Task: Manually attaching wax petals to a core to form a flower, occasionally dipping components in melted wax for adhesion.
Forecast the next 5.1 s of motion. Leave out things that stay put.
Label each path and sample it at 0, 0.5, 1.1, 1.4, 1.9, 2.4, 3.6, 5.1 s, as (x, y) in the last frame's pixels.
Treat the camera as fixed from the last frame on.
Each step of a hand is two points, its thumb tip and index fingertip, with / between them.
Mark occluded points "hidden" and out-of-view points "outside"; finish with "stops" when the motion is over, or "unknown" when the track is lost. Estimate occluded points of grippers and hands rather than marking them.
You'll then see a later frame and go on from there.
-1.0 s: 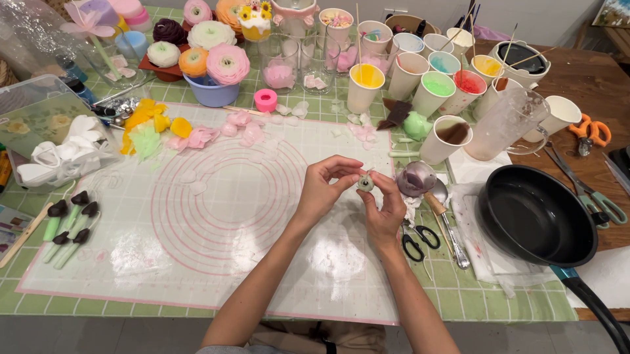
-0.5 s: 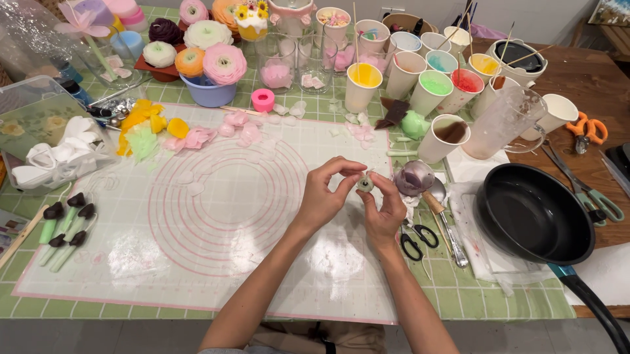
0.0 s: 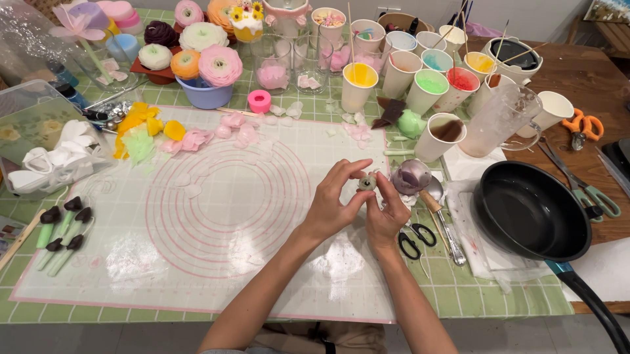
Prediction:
pale green wax flower bud on a green stem: (367, 183) (368, 185) (371, 187) (370, 187) (366, 186) (382, 171) (385, 167) (384, 166)
left hand: (371, 194)/(370, 161) (375, 199)/(372, 170) (373, 194)/(373, 175) (373, 194)/(374, 176) (370, 192)/(370, 173) (333, 114)/(333, 109) (377, 122)/(383, 117) (508, 197)/(513, 199)
right hand: (368, 189)/(380, 174) (368, 190)/(377, 179) (373, 188)/(378, 173) (372, 189)/(377, 174) (368, 188)/(374, 177) (379, 178)/(383, 165) (382, 174)/(388, 160) (382, 172)/(386, 160)

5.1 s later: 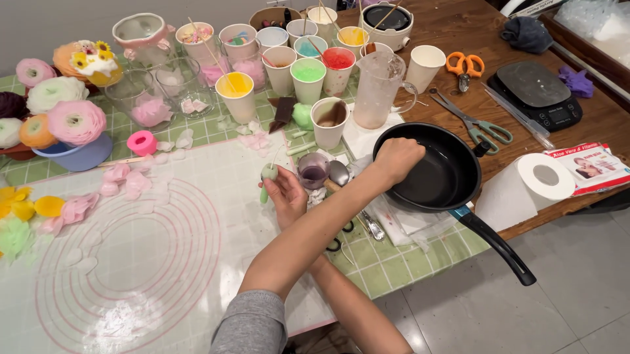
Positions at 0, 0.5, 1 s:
pale green wax flower bud on a green stem: (269, 174) (273, 170) (252, 187)
small whitish wax petal: hidden (385, 127) (218, 167)
left hand: (405, 160)/(409, 160) (374, 127)/(378, 117) (217, 172)/(216, 163)
right hand: (267, 181)/(271, 166) (267, 181)/(275, 165) (249, 198)/(256, 180)

